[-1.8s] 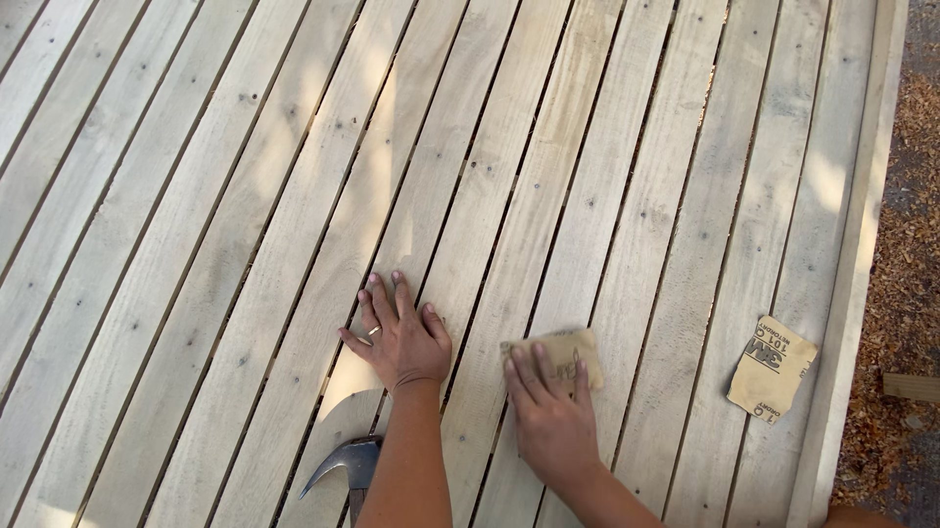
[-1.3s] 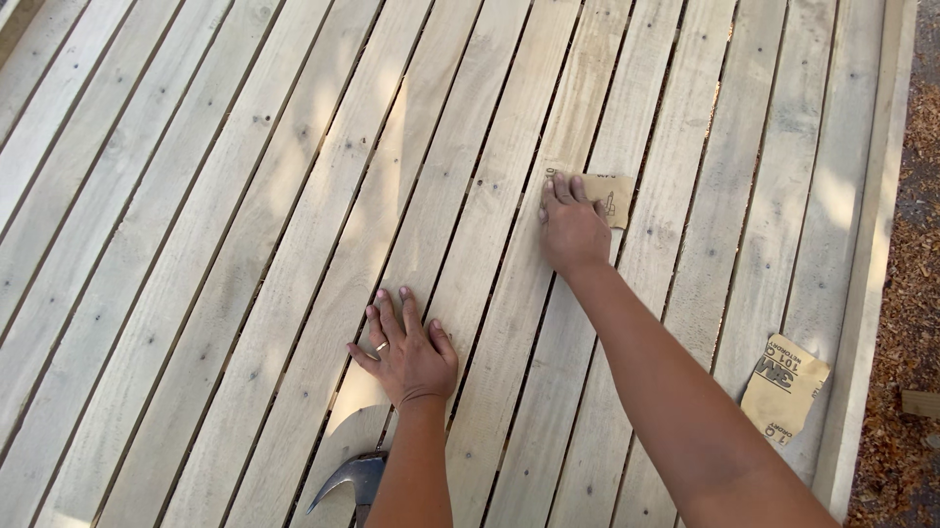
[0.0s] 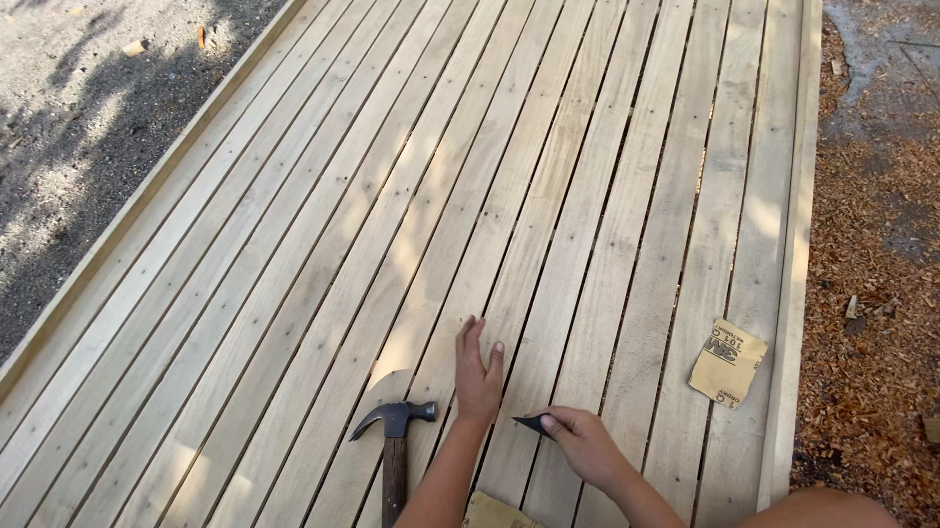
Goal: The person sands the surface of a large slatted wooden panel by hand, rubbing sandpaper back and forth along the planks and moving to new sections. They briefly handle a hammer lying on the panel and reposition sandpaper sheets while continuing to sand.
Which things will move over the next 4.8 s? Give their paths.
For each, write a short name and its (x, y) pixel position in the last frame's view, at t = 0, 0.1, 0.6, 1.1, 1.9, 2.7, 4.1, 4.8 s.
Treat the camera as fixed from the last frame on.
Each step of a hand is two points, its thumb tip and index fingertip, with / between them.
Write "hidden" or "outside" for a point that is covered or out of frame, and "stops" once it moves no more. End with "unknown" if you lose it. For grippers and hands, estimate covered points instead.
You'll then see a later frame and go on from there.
folded tan sandpaper with dark grit side: (535, 424) (562, 415) (461, 376) (428, 384) (413, 342) (442, 416) (519, 160) (489, 237)
claw hammer with wooden handle: (395, 446) (395, 446) (385, 443) (321, 477) (321, 477) (321, 477) hidden hidden
left hand: (495, 341)/(478, 319) (519, 386)/(542, 383) (455, 391)/(458, 358) (424, 402)/(417, 373) (417, 367)/(408, 342) (443, 435)/(443, 398) (530, 168)/(525, 148) (489, 252)/(488, 227)
right hand: (541, 420)/(532, 422) (575, 380)/(558, 388) (552, 365)/(540, 365) (534, 348)/(540, 327) (521, 366)/(528, 332) (527, 364)/(530, 333) (535, 306)/(552, 275) (532, 306)/(549, 277)

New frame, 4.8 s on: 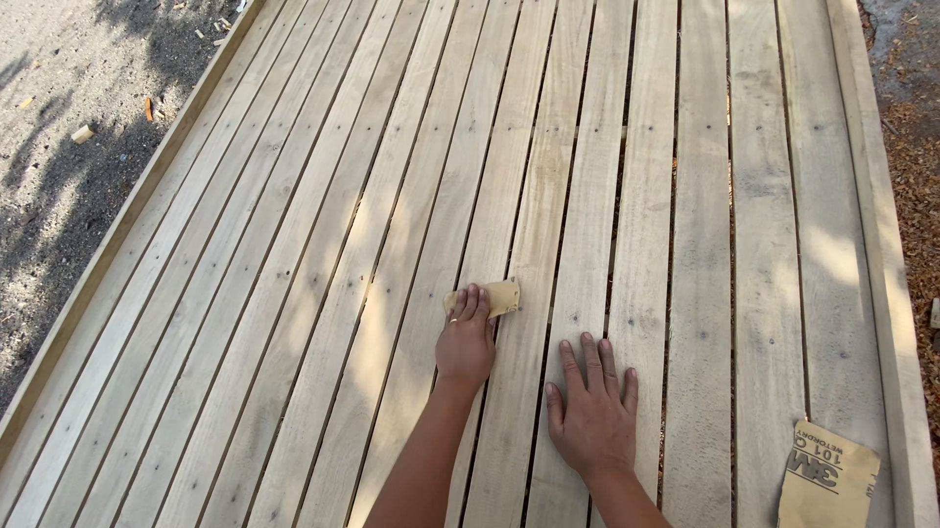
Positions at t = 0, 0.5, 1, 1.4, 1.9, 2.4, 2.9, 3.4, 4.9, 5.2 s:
folded tan sandpaper with dark grit side: (486, 299) (503, 366) (526, 216) (519, 329) (525, 287) (516, 212) (466, 455) (489, 225) (312, 385) (357, 314)
left hand: (489, 318)/(482, 286) (504, 385)/(501, 346) (534, 223)/(527, 199) (520, 345)/(517, 313) (528, 305)/(524, 272) (525, 225)/(519, 202) (469, 476)/(463, 433) (495, 237)/(489, 213) (325, 397)/(304, 375) (368, 326)/(354, 304)
right hand: (552, 386)/(567, 343) (550, 386)/(564, 340) (571, 399)/(579, 346) (567, 400)/(578, 347) (565, 390)/(576, 345) (564, 397)/(573, 346) (563, 392)/(572, 344) (567, 395)/(575, 348) (571, 377)/(579, 334) (572, 378)/(580, 334)

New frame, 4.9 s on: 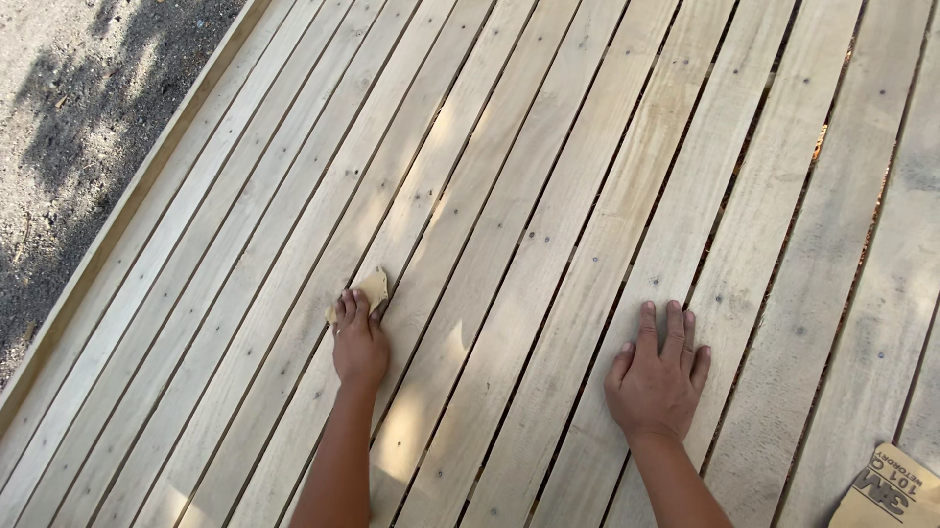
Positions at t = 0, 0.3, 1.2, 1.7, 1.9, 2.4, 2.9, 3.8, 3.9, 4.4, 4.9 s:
folded tan sandpaper with dark grit side: (363, 295) (417, 234) (524, 245) (596, 203) (620, 153) (558, 359) (646, 194) (649, 181) (654, 218) (677, 376) (720, 264)
left hand: (374, 309)/(356, 284) (426, 249)/(416, 224) (525, 267)/(525, 230) (599, 217)/(599, 185) (629, 163)/(624, 134) (554, 377)/(562, 341) (649, 210)/(654, 176) (662, 193)/(657, 162) (661, 234)/(661, 199) (666, 395)/(677, 359) (718, 286)/(730, 245)
right hand: (629, 348)/(649, 306) (629, 349)/(650, 307) (626, 356)/(646, 314) (620, 360)/(643, 316) (621, 362)/(643, 314) (638, 369)/(652, 323) (642, 377)/(662, 325) (722, 398)/(767, 357) (725, 401)/(765, 362) (753, 433)/(819, 395) (728, 414)/(798, 377)

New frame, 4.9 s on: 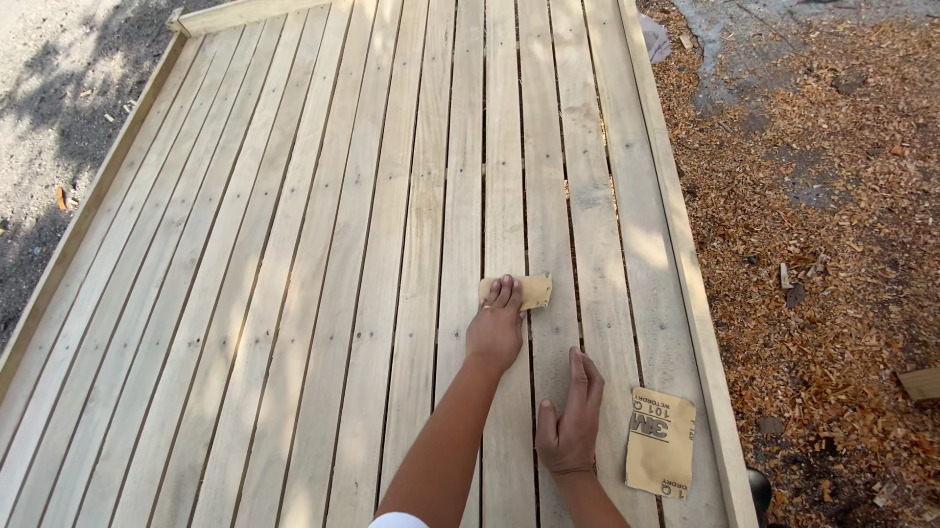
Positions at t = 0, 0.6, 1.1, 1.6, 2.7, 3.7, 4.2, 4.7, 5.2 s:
folded tan sandpaper with dark grit side: (517, 292) (541, 487) (496, 433) (521, 244) (514, 246) (519, 227) (506, 249) (493, 247) (506, 242)
tan sandpaper sheet printed 3M 101C: (660, 441) (649, 419) (636, 426) (615, 369) (583, 228) (593, 227) (600, 212) stops
left hand: (522, 308)/(518, 276) (539, 464)/(534, 428) (469, 422)/(467, 397) (510, 286)/(501, 265) (532, 325)/(517, 296) (563, 275)/(554, 245) (429, 286)/(401, 273) (436, 294)/(408, 274) (436, 298)/(409, 279)
right hand: (552, 403)/(579, 353) (615, 448)/(640, 406) (604, 459)/(627, 378) (616, 407)/(609, 340) (579, 277)/(589, 216) (597, 257)/(612, 200) (544, 286)/(539, 238) (532, 297)/(539, 272) (605, 253)/(655, 200)

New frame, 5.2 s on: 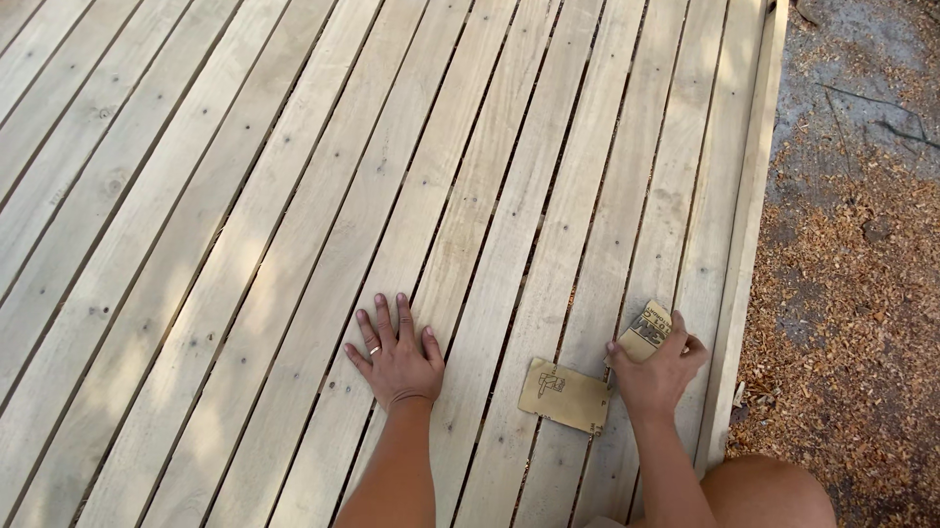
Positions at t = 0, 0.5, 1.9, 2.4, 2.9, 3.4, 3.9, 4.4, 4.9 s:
tan sandpaper sheet printed 3M 101C: (646, 331) (523, 357) (495, 338) (498, 349) (508, 355) (521, 353) (499, 378) (513, 360) (506, 373)
right hand: (615, 348)/(688, 322) (538, 352)/(552, 309) (517, 332)/(524, 296) (528, 358)/(513, 338) (533, 369)/(512, 351) (516, 403)/(497, 393) (510, 426)/(498, 420) (512, 416)/(496, 406) (511, 423)/(497, 416)

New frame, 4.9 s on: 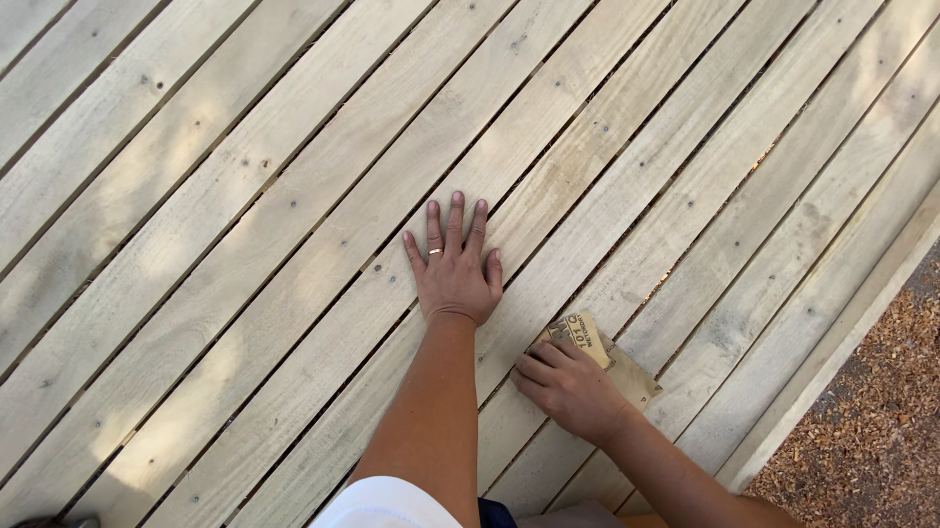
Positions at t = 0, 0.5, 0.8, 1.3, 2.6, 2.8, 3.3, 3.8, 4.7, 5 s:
tan sandpaper sheet printed 3M 101C: (574, 342) (582, 334) (572, 336) (575, 330) (563, 342) (575, 333) (607, 309) (599, 307) (586, 325) (674, 269)
right hand: (539, 385)/(527, 373) (548, 370)/(531, 355) (545, 368)/(530, 358) (543, 373)/(529, 362) (535, 392)/(523, 377) (542, 389)/(528, 371) (564, 359)/(550, 347) (556, 356)/(542, 344) (556, 357)/(541, 347) (644, 290)/(631, 283)

